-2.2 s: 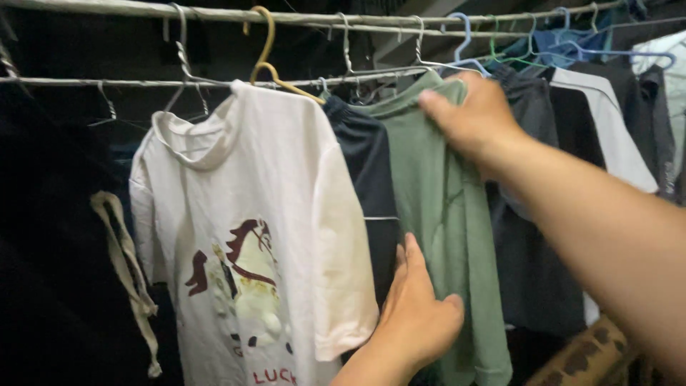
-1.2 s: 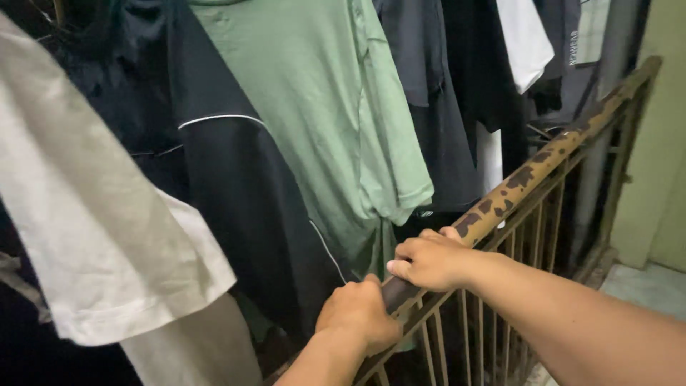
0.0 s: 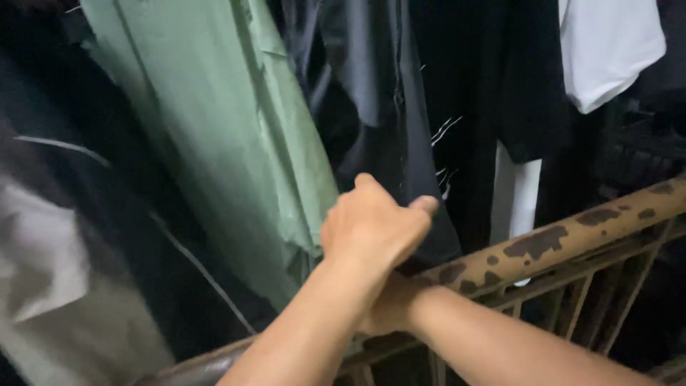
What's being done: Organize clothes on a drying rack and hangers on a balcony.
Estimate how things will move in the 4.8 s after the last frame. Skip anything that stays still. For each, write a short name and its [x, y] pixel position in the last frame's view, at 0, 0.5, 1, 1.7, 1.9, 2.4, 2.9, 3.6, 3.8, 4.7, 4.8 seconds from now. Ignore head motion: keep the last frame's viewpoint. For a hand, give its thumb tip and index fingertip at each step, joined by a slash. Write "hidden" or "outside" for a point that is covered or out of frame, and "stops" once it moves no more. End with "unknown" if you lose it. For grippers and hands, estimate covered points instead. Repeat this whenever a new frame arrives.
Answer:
gray shorts: [370, 113] [301, 65] [281, 79] stops
black graphic T-shirt: [488, 107] [488, 107] [479, 64] [460, 45] [448, 52] [435, 61] [423, 75] [504, 80] [509, 85] [474, 85] [479, 81]
white T-shirt with black trim: [595, 64] [595, 64] [595, 64] [595, 64] [595, 64] [595, 64] [595, 64] [595, 64] outside [540, 30] [542, 27]
left hand: [415, 206]/[363, 198] [363, 181]/[353, 175] [482, 129]/[462, 151] [437, 102]/[416, 80] [422, 105]/[411, 88] [419, 119]/[406, 102] [440, 128]/[416, 118] [497, 1]/outside outside outside outside
right hand: [341, 291]/[336, 286] [451, 158]/[438, 165] [545, 43]/outside [517, 25]/[466, 80] [504, 36]/[465, 76] [498, 78]/[466, 95] [491, 105]/[461, 108] outside outside outside outside

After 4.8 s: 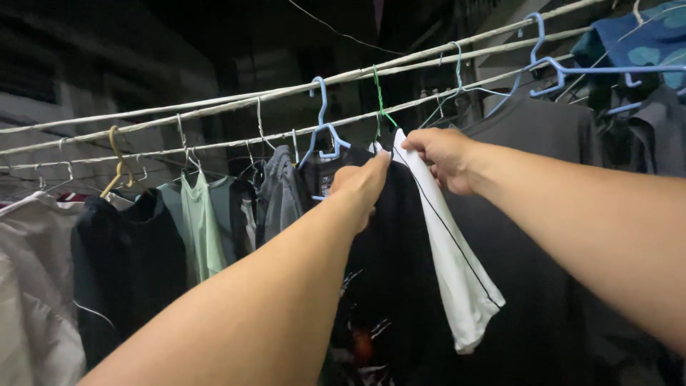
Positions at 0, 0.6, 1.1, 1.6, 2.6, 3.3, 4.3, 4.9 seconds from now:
black graphic T-shirt: [386, 284] [381, 274] [351, 252] [348, 255] [355, 258] [355, 274] [372, 301] [375, 308]
white T-shirt with black trim: [450, 247] [443, 247] [434, 229] [422, 230] [422, 243] [413, 255] [438, 297] [443, 299]
left hand: [390, 162]/[371, 192] [388, 161]/[368, 175] [351, 160]/[342, 168] [355, 146]/[347, 155] [371, 242]/[343, 214] [369, 351]/[346, 326] outside outside
right hand: [402, 144]/[408, 153] [407, 144]/[400, 151] [413, 122]/[409, 131] [420, 124]/[413, 130] [420, 225]/[438, 229] [424, 320]/[435, 329] outside/[429, 385] [421, 378]/[461, 343]

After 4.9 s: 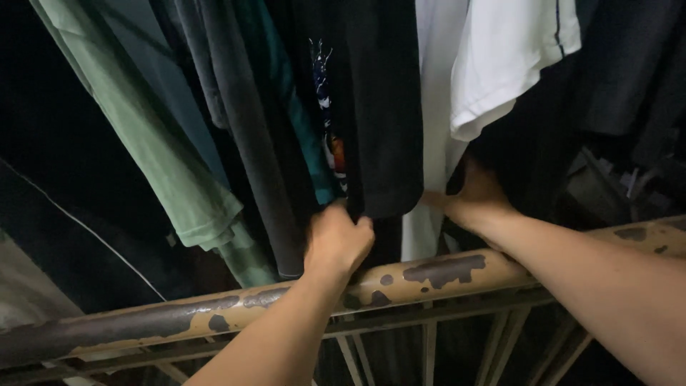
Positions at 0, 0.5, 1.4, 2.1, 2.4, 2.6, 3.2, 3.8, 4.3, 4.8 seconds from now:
black graphic T-shirt: [370, 118] [369, 114] [399, 112] stops
white T-shirt with black trim: [466, 96] [467, 93] [538, 31] stops
dark gray T-shirt: [600, 91] [600, 91] [661, 82] [568, 70] [559, 70] [585, 64] [597, 47] [610, 57] stops
left hand: [365, 219]/[348, 210] [358, 217]/[349, 207] [499, 265]/[499, 240] [546, 173]/[481, 150] [511, 182]/[481, 185] [532, 189]/[504, 178] [549, 196]/[536, 203] [524, 203]/[521, 186] [527, 195]/[518, 181] [530, 196]/[521, 182]
right hand: [422, 195]/[470, 157] [455, 185]/[461, 185] [509, 199]/[521, 179] [633, 219]/[607, 216] [635, 208]/[621, 218] [632, 211]/[629, 222] [635, 212]/[635, 236] [635, 209]/[637, 234] [631, 207]/[621, 224] [635, 210]/[630, 237]

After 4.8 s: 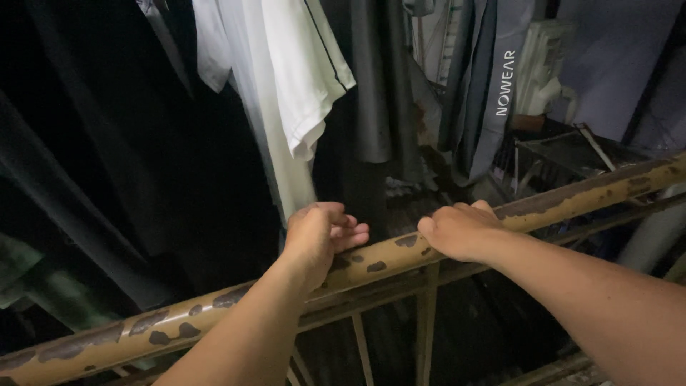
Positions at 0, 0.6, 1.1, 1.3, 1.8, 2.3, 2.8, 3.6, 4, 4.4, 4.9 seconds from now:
white T-shirt with black trim: [277, 86] [277, 86] [277, 86] [277, 86] [277, 86] [277, 86] [277, 86] [251, 51] [244, 36] [239, 45] [236, 44]
dark gray T-shirt: [370, 102] [370, 102] [370, 102] [370, 102] [370, 102] [377, 107] [354, 28] [338, 49] [335, 40] [331, 45] [330, 43]
left hand: [340, 217]/[343, 204] [338, 215]/[341, 207] [353, 229]/[346, 207] [354, 229]/[347, 207] [357, 223]/[350, 208] [323, 204]/[320, 191] [325, 40]/[256, 36] [279, 64]/[268, 48] [269, 18]/[273, 57] [254, 36]/[252, 56] [255, 75]/[248, 57]
right hand: [430, 222]/[437, 244] [429, 224]/[443, 244] [430, 222]/[435, 242] [429, 223]/[436, 241] [427, 221]/[444, 243] [365, 201]/[372, 180] [382, 4]/[359, 30] [375, 71]/[375, 78] [354, 54]/[364, 62] [354, 25]/[375, 57] [383, 70]/[376, 67]

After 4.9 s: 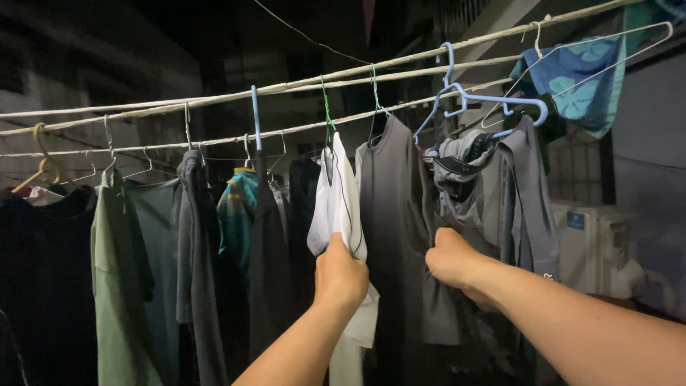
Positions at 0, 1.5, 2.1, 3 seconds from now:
left hand: [349, 260]/[346, 247] [359, 267]/[352, 265] [359, 286]/[356, 273] [374, 261]/[372, 252]
right hand: [438, 260]/[433, 256] [415, 252]/[431, 270] [435, 276]/[438, 275] [424, 246]/[442, 276]

